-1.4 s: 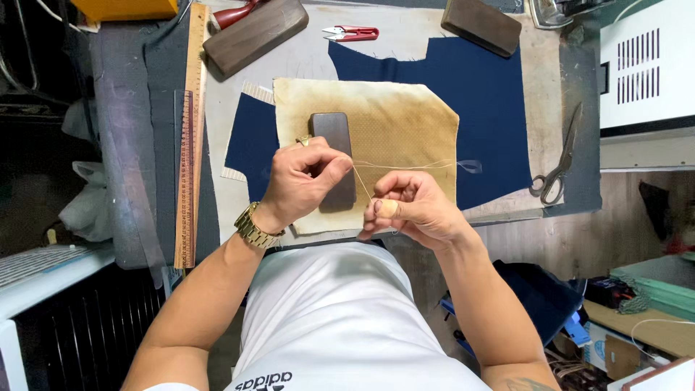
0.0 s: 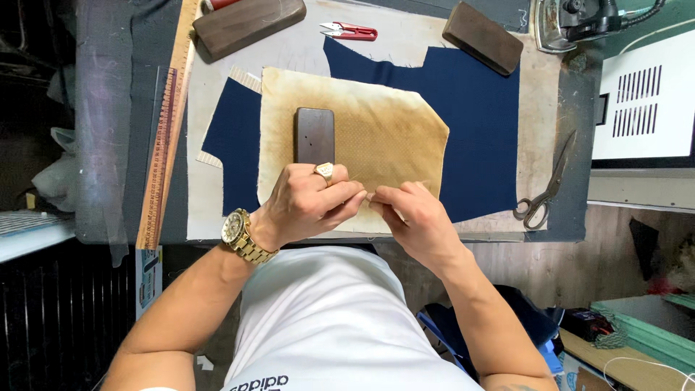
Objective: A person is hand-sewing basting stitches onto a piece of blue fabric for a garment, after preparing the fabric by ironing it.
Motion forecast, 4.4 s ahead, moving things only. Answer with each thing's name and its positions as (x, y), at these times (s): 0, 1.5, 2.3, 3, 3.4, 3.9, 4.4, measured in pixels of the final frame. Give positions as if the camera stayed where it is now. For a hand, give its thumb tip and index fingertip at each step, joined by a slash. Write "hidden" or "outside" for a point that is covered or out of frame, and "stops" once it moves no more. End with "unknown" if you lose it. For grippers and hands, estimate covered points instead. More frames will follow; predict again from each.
needle with white thread: (368, 197) (408, 193) (402, 207) (406, 210) (379, 206) (377, 217) (329, 200)
left hand: (362, 188)/(355, 197) (394, 173)/(386, 187) (378, 193)/(374, 208) (394, 203)/(390, 217) (362, 196)/(363, 215) (373, 212)/(373, 229) (274, 198)/(288, 206)
right hand: (378, 202)/(373, 198) (425, 200)/(429, 196) (420, 209)/(446, 218) (426, 229)/(462, 258) (473, 178)/(478, 189) (380, 217)/(382, 193) (387, 197)/(385, 188)

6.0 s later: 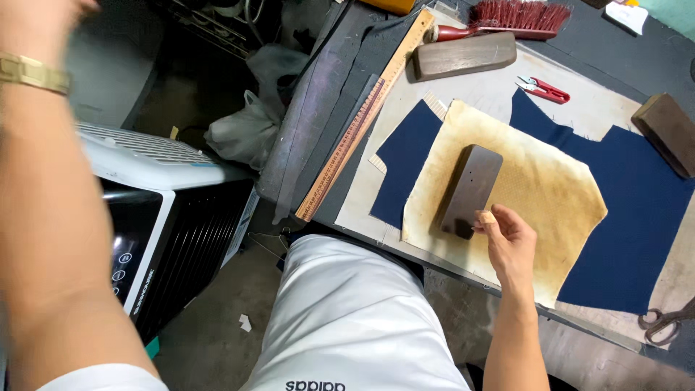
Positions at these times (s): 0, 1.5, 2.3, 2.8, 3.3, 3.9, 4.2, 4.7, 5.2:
stained beige pressing cloth: (502, 201) (502, 201) (535, 188) outside (441, 2) stops
small dark wooden block: (471, 191) (581, 205) outside stops
long dark wooden block: (464, 55) (464, 55) (464, 55) (464, 55) (464, 55) (464, 55) (464, 58) (466, 64) (526, 92)
wide dark wooden block: (668, 133) (668, 133) (668, 133) (665, 98) (643, 95) stops
steam iron: outside outside outside outside outside outside (657, 170) (623, 153) (692, 135)
left hand: (135, 7)/(143, 29) (424, 219)/(411, 196) (527, 219)/(544, 199) (541, 65)/(542, 62) (573, 145)/(576, 132) (484, 91)/(491, 78) (480, 79)/(481, 46) (467, 88)/(470, 42) (524, 126)/(533, 86)
right hand: (482, 215)/(489, 206) (556, 225)/(580, 218) (597, 220)/(592, 219) outside outside outside (659, 176)/(681, 176) (618, 165)/(640, 154) outside

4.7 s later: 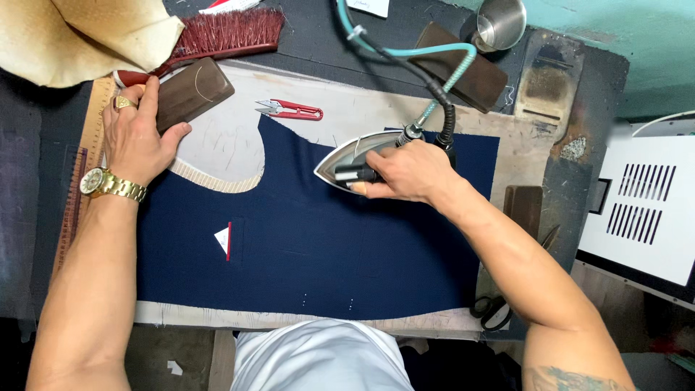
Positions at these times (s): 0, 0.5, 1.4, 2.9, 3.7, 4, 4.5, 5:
long dark wooden block: (187, 96) (199, 142) (356, 53) hidden hidden hidden hidden hidden
steam iron: (375, 165) (426, 135) (567, 95) hidden hidden hidden hidden hidden
navy blue fabric panel: (309, 228) (309, 228) (309, 228) (327, 222) (298, 225) stops
left hand: (187, 128)/(155, 78) (224, 178)/(179, 145) (310, 97)/(313, 85) unknown
right hand: (356, 188)/(386, 165) (412, 131)/(439, 135) (596, 83)/(602, 75) (335, 331)/(338, 322) (188, 311)/(173, 306) (237, 200)/(233, 190) (193, 313)/(178, 304) (138, 238)/(141, 224)

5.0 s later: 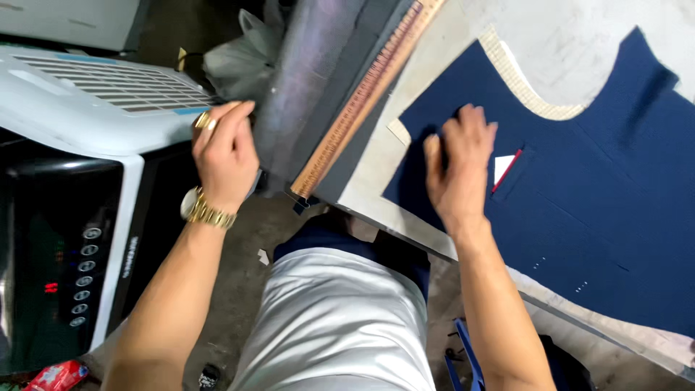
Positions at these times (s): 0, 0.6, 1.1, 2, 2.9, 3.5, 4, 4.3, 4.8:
needle with white thread: hidden hidden (411, 116) (425, 130) (429, 130) stops
left hand: (246, 115)/(256, 107) (241, 59)/(244, 62) (394, 110)/(400, 116) (408, 120)/(406, 128) (423, 122)/(416, 127) (425, 122)/(417, 129) (424, 126)/(415, 133) (429, 126)/(420, 134) (437, 130)/(427, 138)
right hand: (429, 142)/(443, 127) (449, 186)/(453, 180) (409, 178)/(413, 172) (433, 154)/(436, 151) (438, 156)/(439, 155) (443, 155)/(443, 155) (444, 157)/(444, 155) (448, 158)/(447, 156) (450, 157)/(449, 156)

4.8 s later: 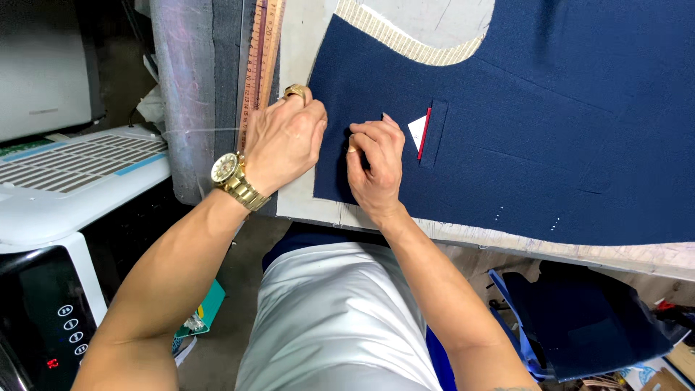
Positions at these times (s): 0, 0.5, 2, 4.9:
needle with white thread: (323, 123) (325, 123) (355, 131) hidden
navy blue fabric panel: (508, 130) (508, 130) (524, 131) (482, 116)
left hand: (320, 118)/(317, 129) (317, 120)/(316, 128) (348, 119)/(349, 126) unknown
right hand: (353, 138)/(349, 139) (350, 134)/(348, 132) (357, 147)/(389, 122) (328, 150)/(325, 143)

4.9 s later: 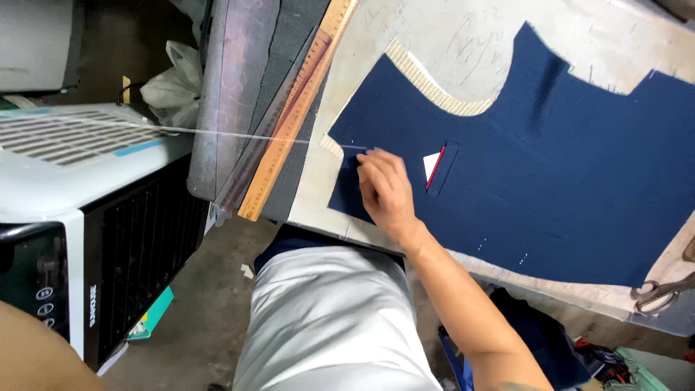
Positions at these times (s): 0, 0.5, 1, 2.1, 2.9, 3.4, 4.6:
needle with white thread: hidden (228, 97) (355, 126) (358, 123) (359, 124) (363, 125) (372, 128)
right hand: (356, 171)/(357, 165) (365, 108)/(367, 105) (357, 101)/(365, 99) (381, 135)/(397, 125) (378, 141)/(391, 123) (378, 142)/(392, 123) (392, 142)/(397, 135)

